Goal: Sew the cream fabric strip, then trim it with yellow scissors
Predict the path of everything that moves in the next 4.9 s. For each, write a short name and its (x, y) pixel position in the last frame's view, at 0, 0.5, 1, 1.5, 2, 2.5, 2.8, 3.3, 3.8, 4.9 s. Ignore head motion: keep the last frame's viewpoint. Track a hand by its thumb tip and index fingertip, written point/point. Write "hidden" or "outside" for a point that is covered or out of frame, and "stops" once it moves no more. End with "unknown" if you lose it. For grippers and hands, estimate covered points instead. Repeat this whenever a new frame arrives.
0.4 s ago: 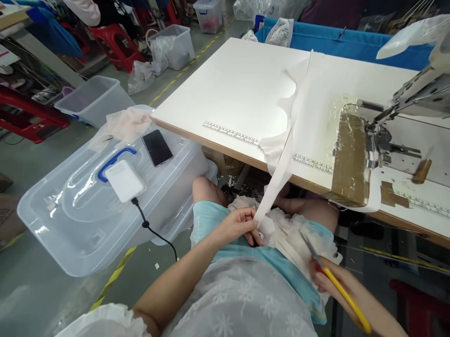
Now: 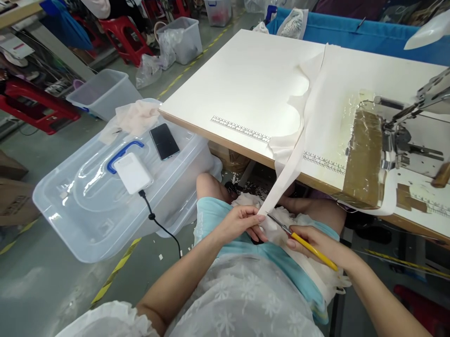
yellow-handled scissors: (300, 241) (296, 239) (291, 237) (291, 238) (293, 244) (329, 257) (312, 247) (302, 240) (298, 241) (315, 240)
cream fabric strip: (298, 145) (297, 144) (297, 143) (297, 142) (299, 140) (264, 122) (260, 133) (261, 134) (259, 134) (262, 131)
left hand: (269, 215)/(265, 223) (270, 214)/(265, 222) (270, 213)/(264, 222) (270, 213)/(263, 222) (259, 194)/(259, 183) (232, 197)/(232, 195) (277, 224)/(280, 224) (279, 213)/(273, 220) (276, 209)/(268, 220) (287, 171)/(286, 166)
right hand: (283, 245)/(302, 248) (279, 239)/(298, 243) (278, 233)/(298, 238) (278, 236)/(298, 241) (276, 240)/(297, 245) (306, 248)/(312, 255) (295, 242)/(305, 252) (287, 240)/(301, 248) (281, 242)/(301, 247) (293, 231)/(299, 235)

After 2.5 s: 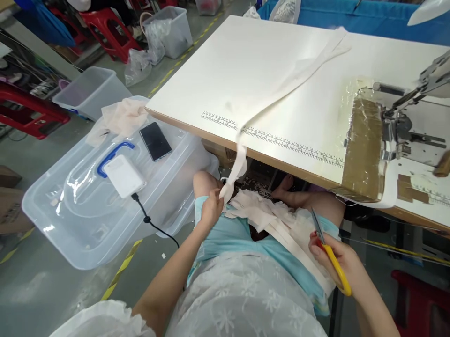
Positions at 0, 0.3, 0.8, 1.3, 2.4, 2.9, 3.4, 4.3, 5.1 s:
yellow-handled scissors: (328, 251) (311, 243) (301, 235) (297, 236) (314, 236) (325, 252) (337, 268) (288, 235) (285, 233)
cream fabric strip: (259, 114) (253, 127) (254, 127) (252, 128) (256, 124) (263, 131) (302, 133) (297, 137) (300, 134)
left hand: (229, 194)/(229, 193) (274, 222)/(277, 221) (275, 211)/(270, 217) (272, 207)/(265, 217) (283, 167)/(282, 161) (270, 109)/(267, 121) (265, 217)/(261, 220) (259, 213)/(256, 220) (264, 215)/(256, 223)
right hand: (305, 243)/(311, 249) (293, 238)/(304, 247) (286, 237)/(300, 244) (280, 239)/(299, 242) (292, 227)/(298, 231) unknown

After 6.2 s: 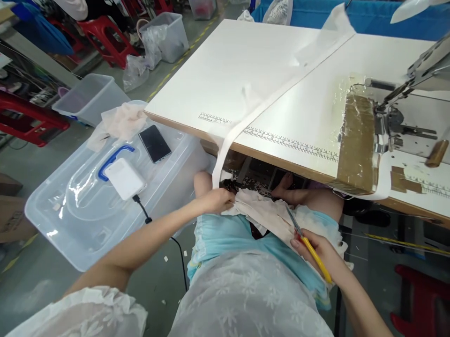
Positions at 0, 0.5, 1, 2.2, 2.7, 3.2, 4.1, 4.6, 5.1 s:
yellow-handled scissors: (307, 243) (296, 237) (293, 236) (337, 253) hidden hidden (293, 243) (290, 238) (292, 237)
cream fabric strip: (260, 108) (249, 121) (249, 119) (252, 131) (260, 134) (295, 129) (292, 133) (293, 133) (296, 127)
left hand: (238, 202)/(235, 207) (271, 208)/(263, 217) (271, 208)/(263, 216) (280, 110)/(287, 99) (278, 93)/(278, 100) (265, 219)/(259, 220) (264, 214)/(260, 222) stops
right hand: (289, 241)/(300, 249) (279, 240)/(293, 246) (280, 237)/(295, 240) (310, 237)/(312, 238) unknown

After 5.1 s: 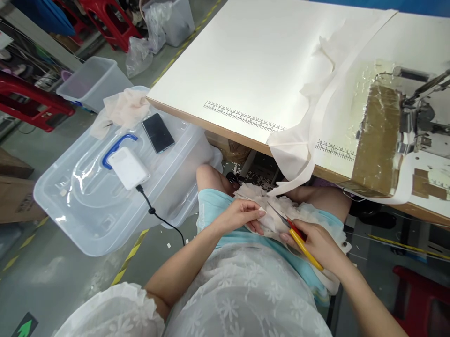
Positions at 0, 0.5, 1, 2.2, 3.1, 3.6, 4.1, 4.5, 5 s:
yellow-handled scissors: (295, 236) (308, 245) (317, 245) (296, 236) (312, 229) (345, 259) (383, 293) (302, 243) (300, 240)
cream fabric strip: (309, 122) (311, 120) (274, 114) (272, 120) (276, 115) (265, 128) (299, 124) (298, 127) (300, 130)
left hand: (271, 212)/(265, 218) (273, 178)/(274, 181) (255, 204)/(260, 204) (277, 207)/(266, 216) (293, 194)/(288, 191) (283, 109)/(281, 112) (270, 208)/(263, 214) (267, 212)/(262, 219) (271, 213)/(265, 221)
right hand: (279, 232)/(299, 239) (292, 242)/(305, 249) (297, 239)/(305, 246) (283, 235)/(303, 241) (291, 223)/(302, 228) unknown

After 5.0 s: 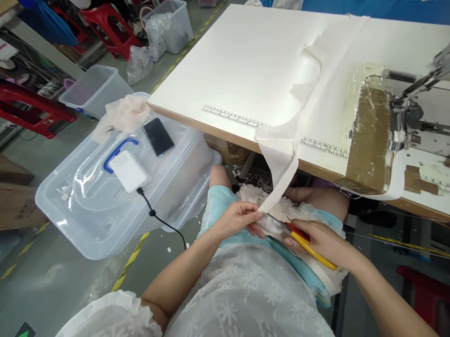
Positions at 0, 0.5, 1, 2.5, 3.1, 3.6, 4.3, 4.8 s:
yellow-handled scissors: (299, 239) (296, 236) (292, 232) (304, 237) (299, 236) (296, 234) (354, 244) (360, 264)
cream fabric strip: (295, 131) (295, 131) (299, 129) (259, 120) (258, 119) (259, 119) (276, 97) (277, 119)
left hand: (269, 212)/(264, 220) (270, 211)/(264, 219) (270, 212)/(263, 220) (282, 210)/(274, 217) (278, 206)/(268, 214) (279, 208)/(268, 216) (285, 133)/(284, 124) (280, 102)/(276, 115)
right hand: (283, 238)/(298, 241) (284, 234)/(306, 240) (280, 230)/(301, 237) (289, 239)/(300, 245) (283, 238)/(302, 242) (283, 234)/(303, 239) (325, 231)/(328, 235) unknown

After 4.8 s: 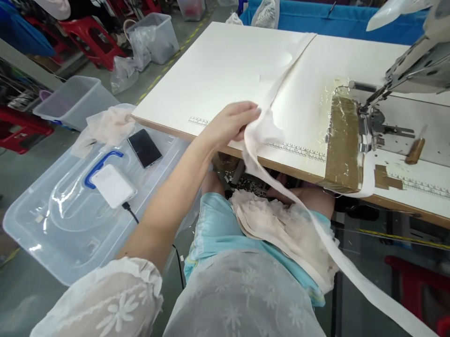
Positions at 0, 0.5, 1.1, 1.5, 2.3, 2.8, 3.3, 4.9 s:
yellow-handled scissors: (345, 260) (353, 278) (285, 234) (285, 234) (285, 231) (313, 240) (303, 238) (290, 239)
cream fabric strip: (262, 126) (272, 133) (271, 133) (271, 134) (277, 127) (265, 122) (258, 122) (260, 125)
left hand: (261, 113)/(259, 125) (255, 216)/(252, 219) (255, 212)/(251, 222) (255, 211)/(251, 221) (253, 204)/(250, 204) (226, 184)/(228, 189) (267, 221)/(272, 222) (266, 210)/(260, 220)

